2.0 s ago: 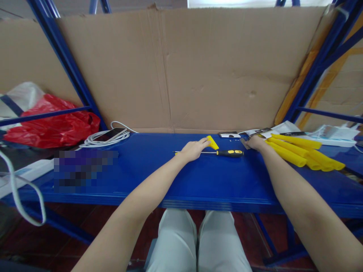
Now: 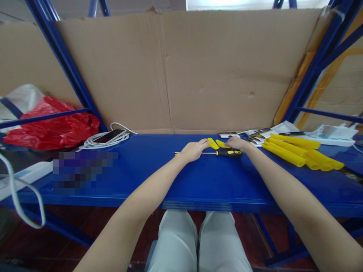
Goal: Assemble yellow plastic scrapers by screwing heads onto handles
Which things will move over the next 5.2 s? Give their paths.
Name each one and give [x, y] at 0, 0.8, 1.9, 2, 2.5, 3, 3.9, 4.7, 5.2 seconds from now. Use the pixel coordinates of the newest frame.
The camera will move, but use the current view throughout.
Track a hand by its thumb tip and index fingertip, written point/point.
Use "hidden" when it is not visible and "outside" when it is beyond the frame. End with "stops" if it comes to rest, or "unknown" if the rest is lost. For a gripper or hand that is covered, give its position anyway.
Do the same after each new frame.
yellow T-shaped scraper: [210, 144] [210, 143] [210, 136] [212, 134] [222, 133] [225, 135] [213, 138] stops
left hand: [201, 149]/[211, 144] [201, 149]/[211, 145] [200, 145]/[210, 136] [201, 145]/[211, 134] [205, 147]/[213, 138] [216, 157]/[224, 148] [217, 148]/[216, 142] [219, 150]/[217, 145] [217, 149]/[217, 145]
right hand: [224, 144]/[225, 147] [227, 146]/[219, 147] [211, 138]/[214, 141] [216, 134]/[217, 136] [237, 126]/[239, 124] [237, 122]/[232, 124] [235, 130]/[234, 129] stops

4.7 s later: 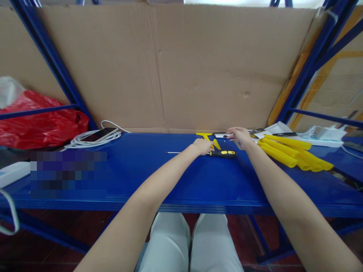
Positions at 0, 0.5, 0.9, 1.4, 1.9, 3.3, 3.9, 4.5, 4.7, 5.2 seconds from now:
yellow T-shaped scraper: [288, 141] [288, 141] [288, 141] [288, 141] [288, 142] [267, 124] [204, 135] [200, 141] [200, 139] [185, 130]
black and white packaging card: hidden hidden hidden hidden hidden [249, 114] [196, 133] [195, 134] [191, 134] [191, 132]
left hand: [213, 150]/[212, 145] [212, 149]/[212, 145] [209, 146]/[208, 140] [185, 144]/[187, 138] [187, 146]/[190, 138] [190, 145]/[193, 134] [197, 138]/[197, 128] [196, 136]/[200, 133] [190, 130]/[194, 129] [170, 121]/[179, 123]
right hand: [229, 130]/[228, 130] [229, 131]/[227, 131] [221, 144]/[215, 145] [220, 145]/[212, 144] [258, 134]/[262, 133] [260, 124]/[262, 117] [207, 138]/[208, 131] [196, 140]/[201, 128] [203, 135]/[199, 135] [205, 130]/[208, 131]

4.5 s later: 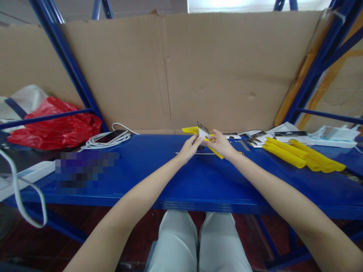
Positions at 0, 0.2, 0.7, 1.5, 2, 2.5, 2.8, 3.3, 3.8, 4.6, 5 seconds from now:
yellow T-shaped scraper: [208, 141] [208, 140] [193, 131] [178, 138] [181, 140] [184, 141] [184, 142] [182, 145] [181, 149] [179, 150] [178, 150]
black and white packaging card: [202, 134] [199, 135] [199, 133] [227, 127] [229, 136] stops
black and yellow screwdriver: [214, 154] [214, 154] [214, 154] [214, 154] [214, 154] [214, 154] [214, 154] [214, 154] [214, 154] [227, 139] [234, 135]
left hand: [203, 136]/[206, 134] [197, 131]/[200, 130] [178, 122]/[185, 124] [178, 134]/[175, 130] [182, 136]/[180, 132] [185, 137]/[183, 133] [185, 136]/[182, 132] [186, 139]/[183, 132] [188, 140]/[188, 138] [187, 143]/[189, 141] [185, 144]/[186, 143]
right hand: [203, 140]/[207, 129] [209, 136]/[205, 136] [212, 131]/[214, 132] [236, 128]/[239, 124] [237, 133]/[236, 131] [235, 134]/[235, 131] [234, 134]/[235, 131] [235, 135]/[236, 132] [232, 147]/[231, 144] [238, 140]/[233, 136] [243, 136]/[241, 132]

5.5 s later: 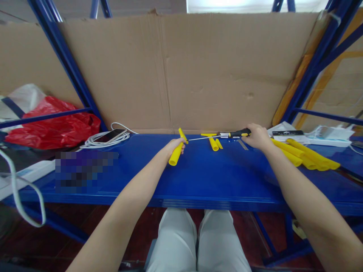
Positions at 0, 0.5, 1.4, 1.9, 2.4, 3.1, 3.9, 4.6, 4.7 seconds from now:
right hand: [242, 135]/[241, 131] [244, 135]/[242, 130] [244, 138]/[245, 132] [242, 138]/[244, 131] [242, 138]/[244, 132] [241, 138]/[243, 133] [241, 142]/[242, 134] stops

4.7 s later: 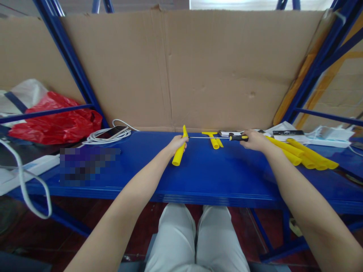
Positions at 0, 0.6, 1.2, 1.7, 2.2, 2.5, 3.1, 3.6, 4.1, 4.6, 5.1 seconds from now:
black and yellow screwdriver: [234, 138] [234, 138] [235, 138] [236, 138] [238, 138] [238, 138] [239, 138] [239, 140] [239, 140] [237, 143] [222, 152]
right hand: [240, 141]/[240, 137] [240, 141]/[240, 137] [241, 141]/[241, 135] [241, 141]/[242, 135] [241, 140]/[243, 135] [242, 140]/[242, 136] [242, 141]/[243, 137] [242, 142]/[242, 138] [242, 142]/[241, 139] [242, 143]/[240, 140] [225, 156]/[223, 153]

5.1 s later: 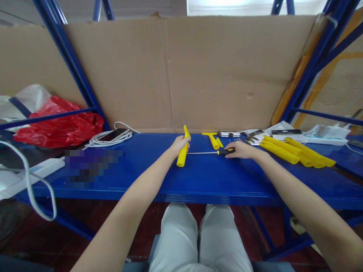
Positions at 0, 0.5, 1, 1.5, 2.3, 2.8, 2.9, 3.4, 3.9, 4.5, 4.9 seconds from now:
yellow T-shaped scraper: [184, 150] [185, 151] [185, 150] [185, 151] [185, 151] [184, 150] [184, 151] [206, 148] [228, 143] [221, 143] [188, 145]
black and yellow screwdriver: [222, 152] [215, 147] stops
left hand: [190, 141]/[191, 139] [191, 141]/[193, 139] [192, 141]/[193, 139] [192, 141]/[194, 139] [191, 141]/[193, 139] [191, 141]/[193, 139] [191, 141]/[193, 139] [215, 140]/[218, 140] [236, 136]/[238, 136] [227, 138]/[227, 133] [196, 138]/[192, 127]
right hand: [226, 156]/[223, 153] [200, 143]/[197, 140] [194, 137]/[192, 138] [195, 137]/[194, 138] [236, 129]/[235, 131] [238, 141]/[237, 142] [238, 140]/[237, 142] [240, 139]/[240, 140] [240, 138]/[238, 140] [236, 141]/[230, 141] [237, 139]/[230, 140]

